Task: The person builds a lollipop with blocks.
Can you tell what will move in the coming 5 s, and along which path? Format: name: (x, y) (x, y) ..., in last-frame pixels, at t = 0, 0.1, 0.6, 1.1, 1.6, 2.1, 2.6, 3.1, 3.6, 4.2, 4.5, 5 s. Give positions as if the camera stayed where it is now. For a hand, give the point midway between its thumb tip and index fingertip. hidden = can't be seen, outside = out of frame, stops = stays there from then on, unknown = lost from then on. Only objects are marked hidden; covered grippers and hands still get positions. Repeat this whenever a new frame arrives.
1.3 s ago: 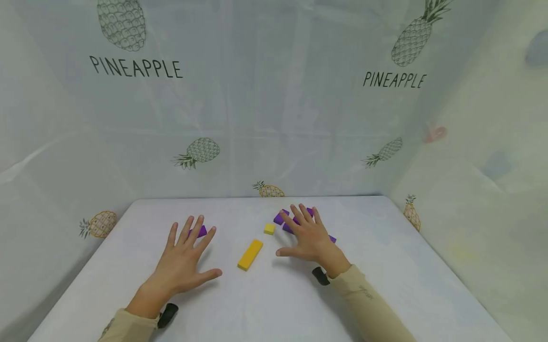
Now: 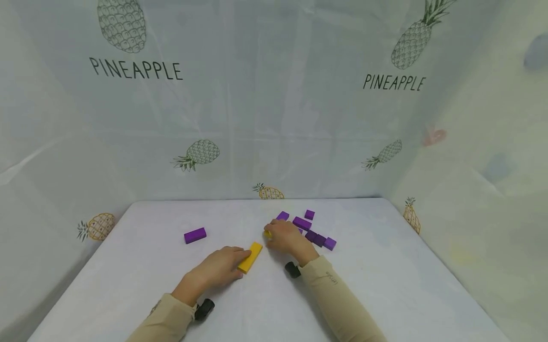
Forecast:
long yellow block: (250, 257) (250, 258) (253, 263) (253, 275) (254, 279) (253, 276) (254, 276) (254, 275) (253, 276) (253, 279) (250, 280) (249, 282)
small yellow cube: (268, 234) (268, 234) (267, 238) (265, 243) (263, 248) (260, 250) (257, 251) (256, 252) (254, 253) (253, 255) (251, 256) (249, 258)
left hand: (246, 267) (247, 268) (250, 277) (249, 296) (251, 300) (252, 297) (252, 294) (255, 286) (255, 285) (254, 289) (252, 289) (251, 292)
right hand: (266, 241) (266, 240) (267, 242) (266, 247) (263, 252) (261, 254) (257, 255) (256, 255) (254, 256) (253, 258) (250, 259) (248, 261)

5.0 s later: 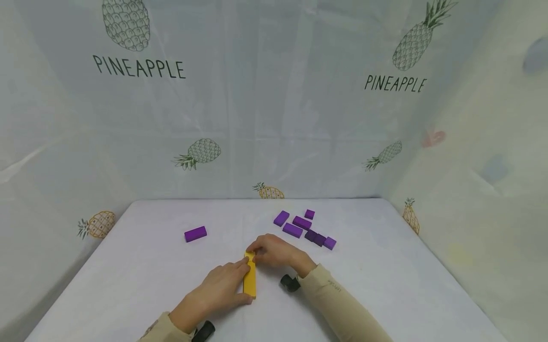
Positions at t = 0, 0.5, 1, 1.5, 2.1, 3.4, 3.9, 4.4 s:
purple rectangular block: (292, 230) (292, 230) (292, 230) (289, 231) (289, 230) (257, 237) (250, 242) (250, 246)
right hand: (249, 260) (255, 255) (278, 235) (286, 235) (290, 234) (257, 240) (251, 243) (251, 247)

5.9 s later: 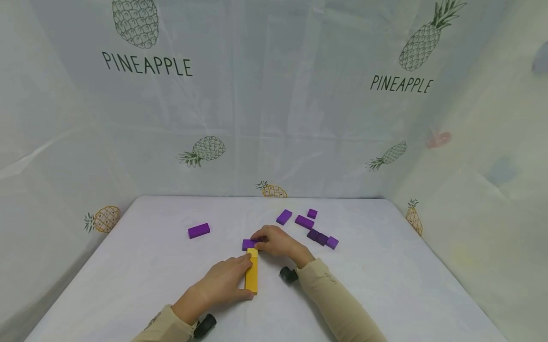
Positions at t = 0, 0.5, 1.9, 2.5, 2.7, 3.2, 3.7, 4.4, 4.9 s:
right hand: (253, 246) (253, 247) (252, 249) (253, 249) (258, 243) (278, 238) (296, 234) (310, 237) (305, 237)

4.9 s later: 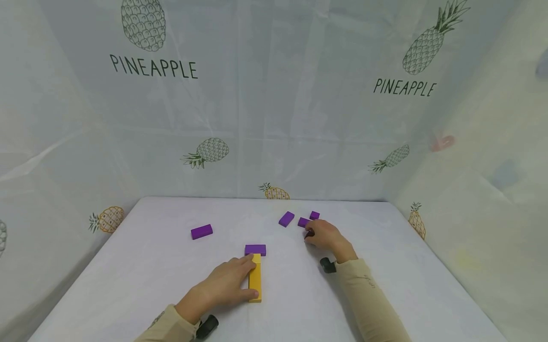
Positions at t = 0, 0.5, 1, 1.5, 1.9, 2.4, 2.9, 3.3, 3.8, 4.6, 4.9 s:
dark purple cube: (310, 233) (301, 235) (295, 235) (278, 234) (266, 233) (252, 236) (252, 238) stops
right hand: (308, 239) (297, 241) (292, 240) (274, 238) (262, 237) (248, 239) (248, 241) (248, 241) (247, 242) (249, 241) (259, 241)

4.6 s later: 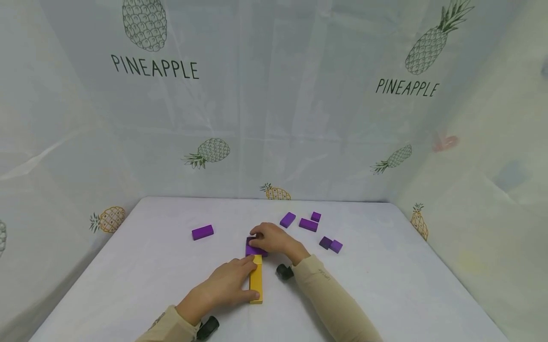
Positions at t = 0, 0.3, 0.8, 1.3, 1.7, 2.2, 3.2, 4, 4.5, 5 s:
dark purple cube: (325, 242) (325, 242) (325, 242) (325, 242) (325, 242) (327, 243) (316, 245) (292, 243) (270, 239) (263, 241)
right hand: (250, 242) (260, 242) (286, 244) (308, 244) (323, 245) (331, 250) (319, 249) (293, 247) (271, 242) (263, 242)

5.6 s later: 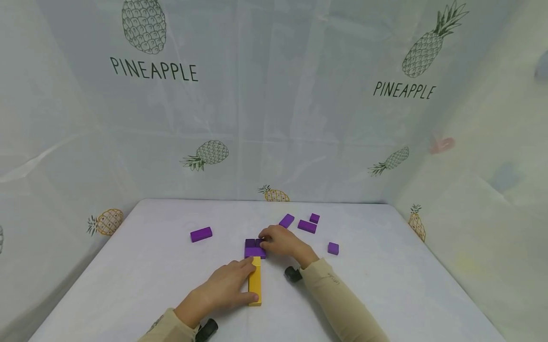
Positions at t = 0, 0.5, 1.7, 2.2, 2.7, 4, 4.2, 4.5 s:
purple rectangular block: (287, 220) (287, 220) (287, 220) (286, 221) (277, 231) (269, 240) stops
right hand: (259, 244) (260, 245) (286, 224) (286, 225) (278, 235) (270, 245) stops

